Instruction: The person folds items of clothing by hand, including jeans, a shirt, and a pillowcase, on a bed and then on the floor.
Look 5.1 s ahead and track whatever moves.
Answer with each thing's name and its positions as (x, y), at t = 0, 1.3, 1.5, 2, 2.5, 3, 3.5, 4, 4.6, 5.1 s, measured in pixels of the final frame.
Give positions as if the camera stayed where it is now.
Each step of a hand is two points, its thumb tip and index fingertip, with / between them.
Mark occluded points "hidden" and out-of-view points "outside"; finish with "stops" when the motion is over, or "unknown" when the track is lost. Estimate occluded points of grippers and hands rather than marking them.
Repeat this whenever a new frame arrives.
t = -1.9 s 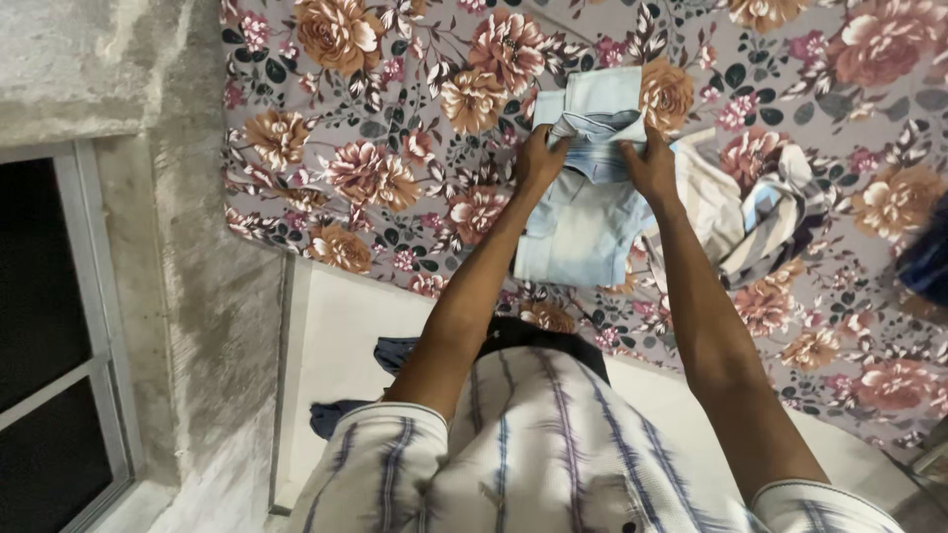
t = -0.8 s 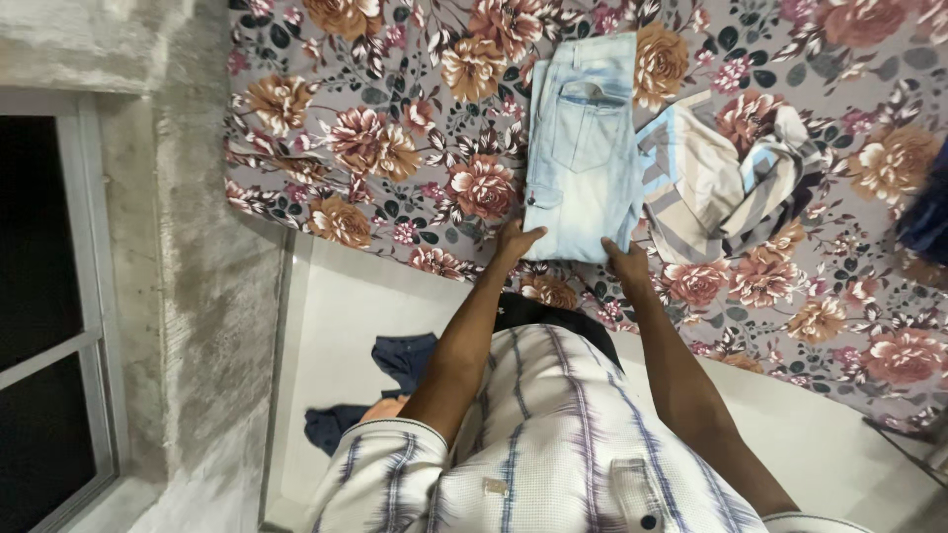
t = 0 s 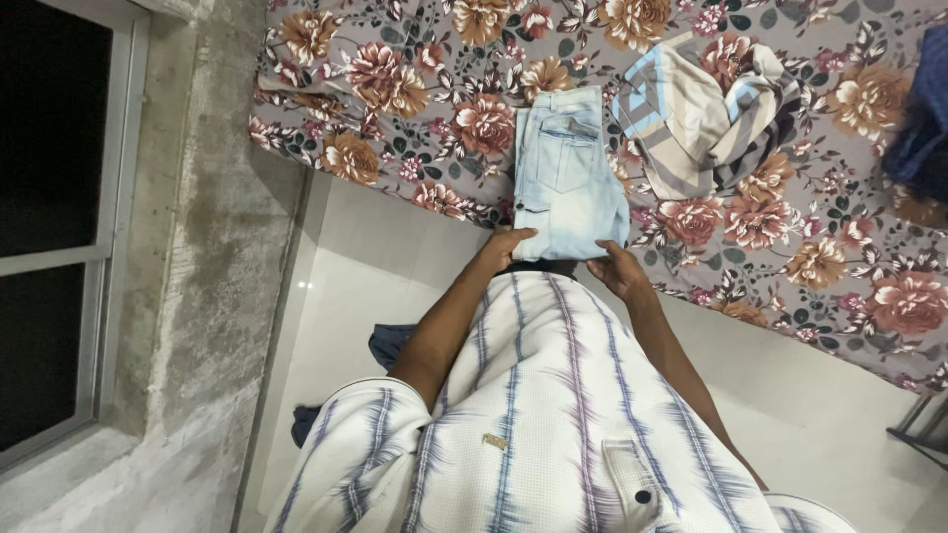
light blue jeans: (569, 178) (569, 152) (568, 151) (569, 151) (558, 194) (596, 237) (637, 245) (644, 231) (664, 260) (760, 317)
left hand: (537, 230)/(541, 230) (536, 95)/(527, 116) (543, 141)/(504, 130) (548, 154)/(531, 153) (531, 186)/(527, 196) (579, 222)/(573, 230) (611, 224)/(597, 229) (622, 202)/(621, 209) (645, 236)/(637, 238) (753, 300)/(745, 296)
right hand: (598, 239)/(592, 243) (623, 123)/(619, 133) (598, 148)/(612, 166) (592, 159)/(600, 167) (588, 199)/(588, 216) (634, 249)/(626, 259) (680, 274)/(669, 272) (691, 267)/(678, 260) (711, 292)/(699, 285) (807, 361)/(789, 349)

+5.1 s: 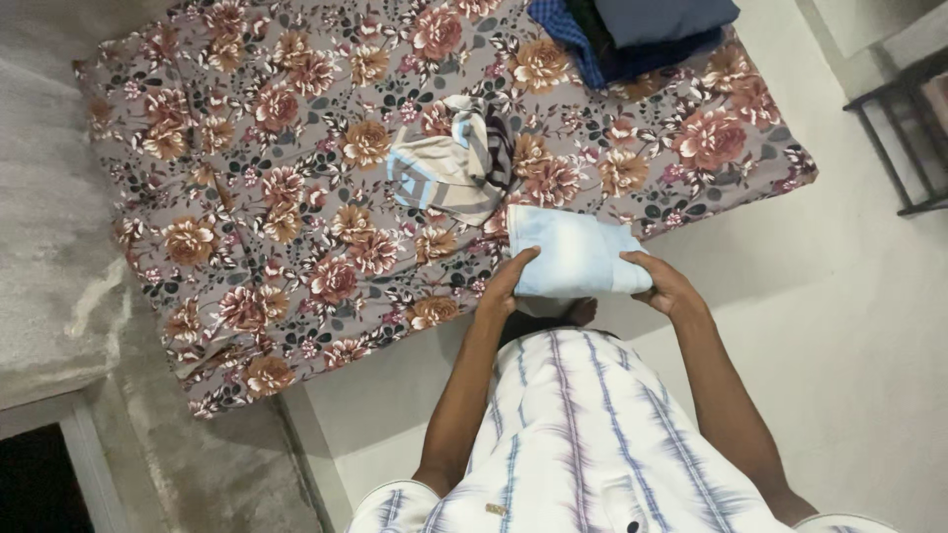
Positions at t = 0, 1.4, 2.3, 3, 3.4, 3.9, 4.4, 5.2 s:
light blue jeans: (575, 253) (596, 173) (723, 121) (729, 93) outside outside stops
left hand: (534, 252)/(543, 251) (558, 167)/(564, 173) (697, 117)/(688, 129) (696, 93)/(688, 108) outside/(673, 5) (638, 35)/(630, 39) (672, 87)/(673, 90) (680, 101)/(682, 106)
right hand: (625, 255)/(618, 255) (647, 165)/(635, 170) (781, 104)/(773, 118) (793, 68)/(773, 79) outside (729, 3)/outside (718, 55)/(712, 58) (708, 109)/(701, 108)

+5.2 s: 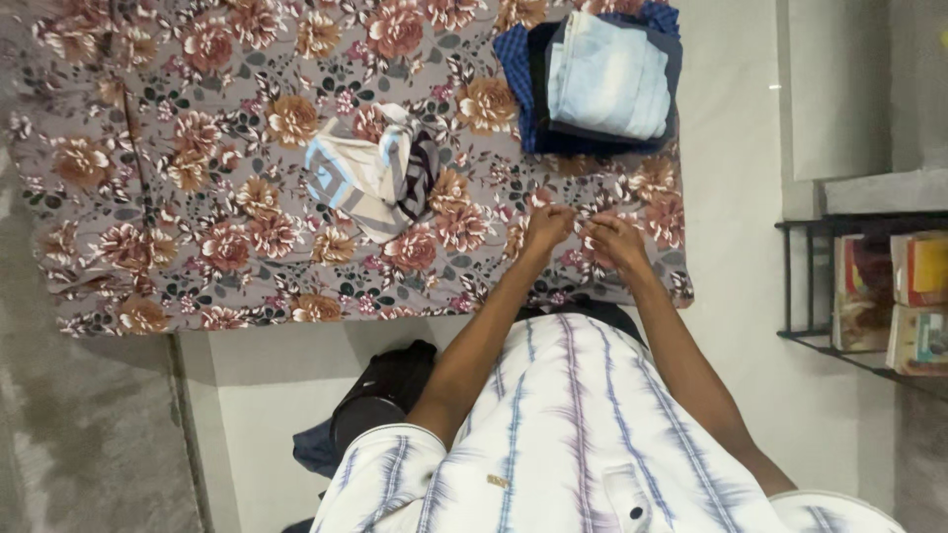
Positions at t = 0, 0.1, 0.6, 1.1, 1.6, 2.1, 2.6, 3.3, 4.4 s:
left hand: (574, 210)/(576, 213) (573, 219)/(575, 220) (578, 259)/(581, 258) (572, 277)/(573, 277) (508, 274)/(510, 270) (503, 277)/(507, 277) (490, 258)/(493, 254) (462, 319)/(467, 314) (411, 282)/(417, 278)
right hand: (595, 227)/(594, 221) (589, 234)/(586, 226) (584, 265)/(579, 257) (573, 276)/(570, 265) (507, 280)/(506, 275) (502, 284)/(500, 278) (513, 247)/(511, 247) (479, 303)/(479, 299) (417, 294)/(423, 285)

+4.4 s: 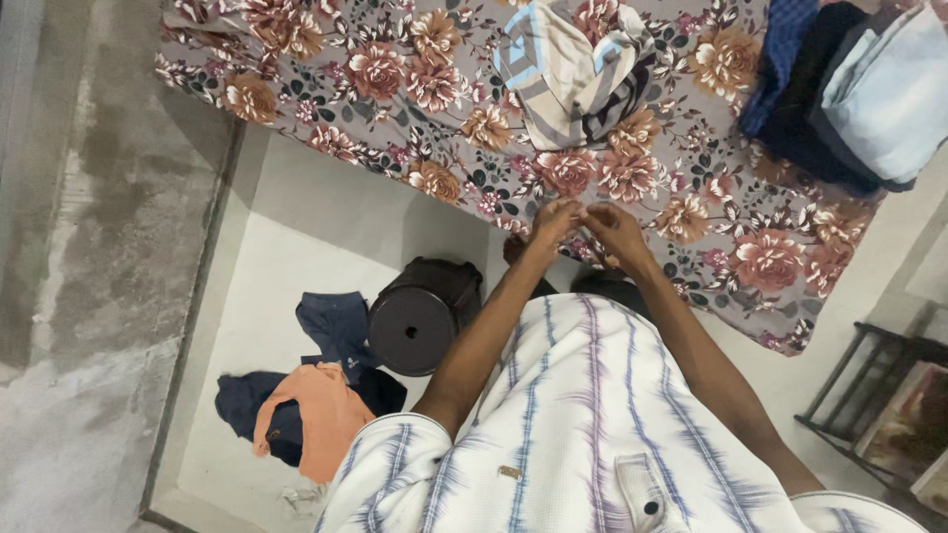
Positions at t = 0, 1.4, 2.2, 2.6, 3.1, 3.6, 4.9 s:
geometric-patterned pillowcase: (572, 74) (572, 68) (564, 54) (587, 93) (603, 149) (575, 139) (681, 132)
left hand: (579, 202)/(582, 202) (551, 123)/(552, 125) (541, 86)/(545, 106) (566, 68)/(576, 86) (507, 118)/(513, 114) (450, 136)/(473, 121) (630, 141)/(650, 147)
right hand: (586, 216)/(588, 211) (595, 97)/(597, 102) (614, 55)/(613, 65) (639, 77)/(632, 87) (705, 129)/(698, 129) (703, 136)/(686, 119) (717, 134)/(725, 117)

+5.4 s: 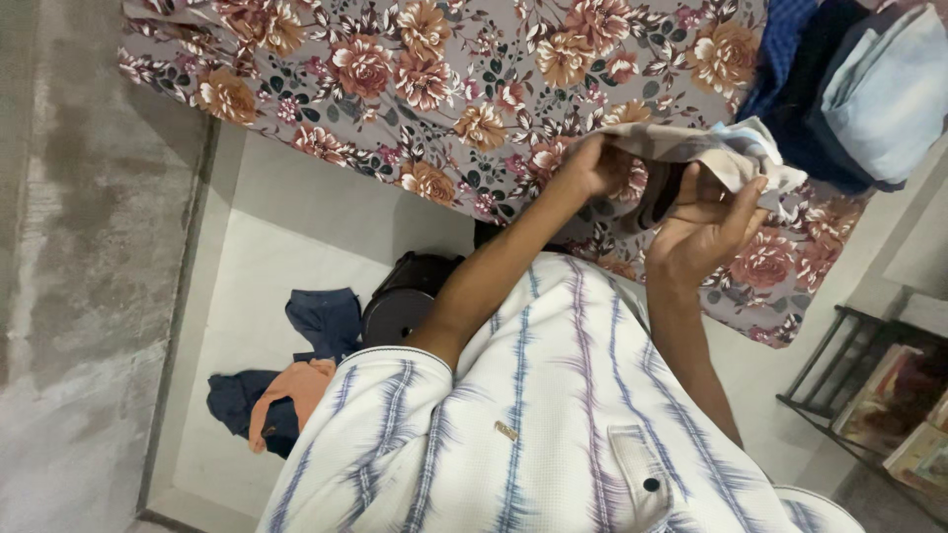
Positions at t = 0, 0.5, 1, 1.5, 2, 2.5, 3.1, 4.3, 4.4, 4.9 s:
geometric-patterned pillowcase: (693, 157) (610, 183) (605, 196) (556, 145) outside (533, 37) (514, 97) (560, 93) (559, 92) (555, 84)
left hand: (616, 128)/(624, 130) (510, 165)/(504, 154) (451, 181)/(462, 175) (372, 88)/(388, 98) outside (381, 76)/(380, 79) (393, 97)/(391, 94) (566, 128)/(561, 136) (566, 131)/(558, 138) (571, 112)/(570, 109)
right hand: (763, 187)/(756, 172) (771, 205)/(754, 190) (752, 214)/(738, 190) (746, 169)/(738, 153) outside (613, 151)/(603, 141) (591, 192)/(592, 198) (557, 186)/(561, 151) (555, 188)/(558, 153) (551, 173)/(575, 135)

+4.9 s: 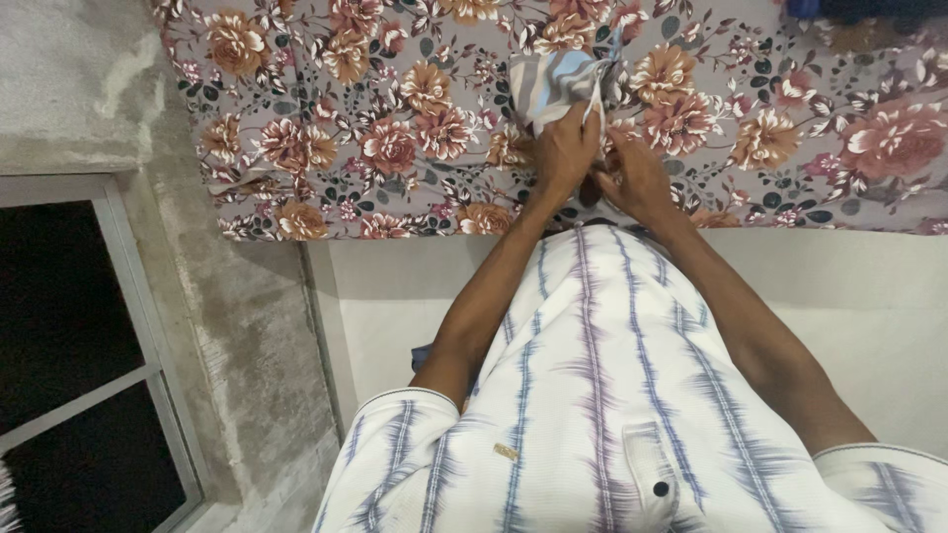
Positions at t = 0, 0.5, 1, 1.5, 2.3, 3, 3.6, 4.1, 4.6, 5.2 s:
geometric-patterned pillowcase: (567, 92) (603, 101) (611, 134) (597, 198) (585, 4) (567, 159) (573, 125) (571, 130) (570, 137) (569, 163)
left hand: (595, 110)/(592, 105) (561, 91)/(545, 54) (466, 136)/(462, 111) (475, 180)/(480, 162) (481, 69)/(492, 61) (502, 228)/(507, 227) (505, 122)/(514, 127) (508, 127)/(486, 125) (519, 172)/(503, 174) (505, 173)/(503, 173)
right hand: (600, 173)/(608, 129) (648, 170)/(647, 150) (726, 132)/(734, 100) (713, 185)/(703, 158) (710, 62)/(701, 42) (637, 226)/(632, 219) (649, 124)/(647, 125) (636, 131)/(648, 136) (625, 154)/(633, 162) (642, 170)/(640, 177)

